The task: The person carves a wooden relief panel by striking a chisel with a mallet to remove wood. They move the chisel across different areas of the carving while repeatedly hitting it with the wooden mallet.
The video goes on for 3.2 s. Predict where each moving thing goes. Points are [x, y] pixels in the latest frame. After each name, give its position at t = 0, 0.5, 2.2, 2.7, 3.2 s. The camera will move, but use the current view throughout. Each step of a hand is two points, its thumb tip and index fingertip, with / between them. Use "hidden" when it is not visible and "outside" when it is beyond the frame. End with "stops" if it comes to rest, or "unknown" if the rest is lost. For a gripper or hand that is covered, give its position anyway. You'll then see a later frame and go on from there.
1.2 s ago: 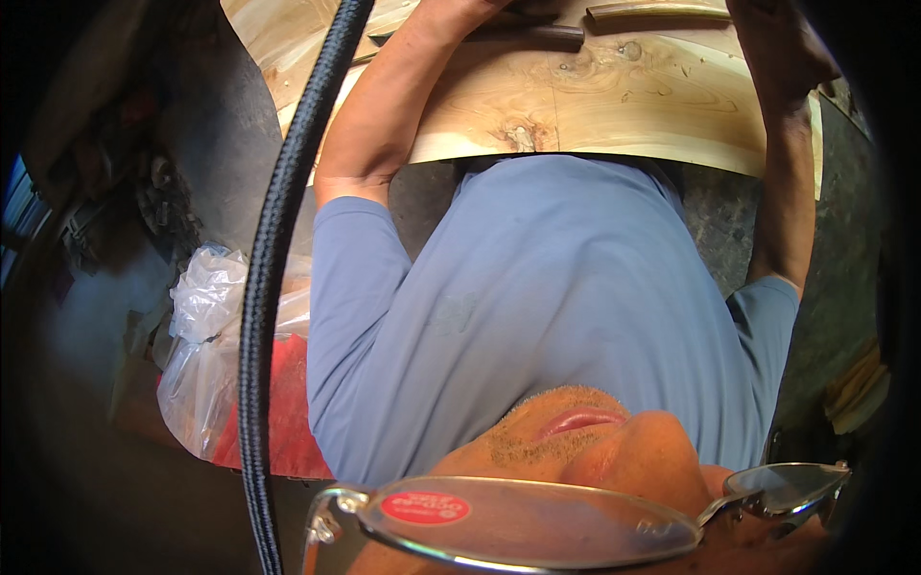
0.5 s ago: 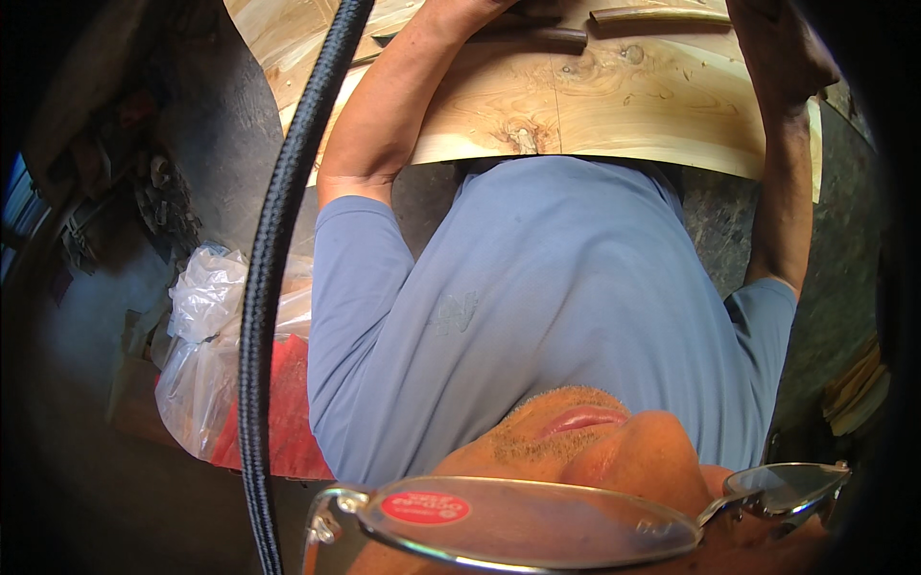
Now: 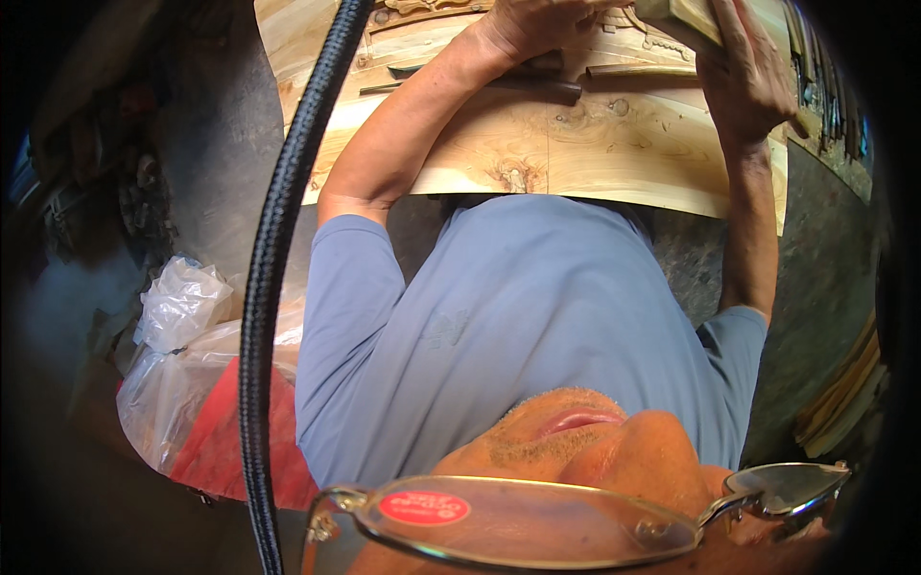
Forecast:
wooden mallet: [694, 23] [673, 21] hidden hidden [777, 106]
left hand: [604, 1]/outside [601, 13]/[608, 10] [588, 7]/outside [602, 5]/outside [605, 6]/outside
right hand: [733, 42]/outside [712, 39]/outside [726, 31]/[739, 4] unknown

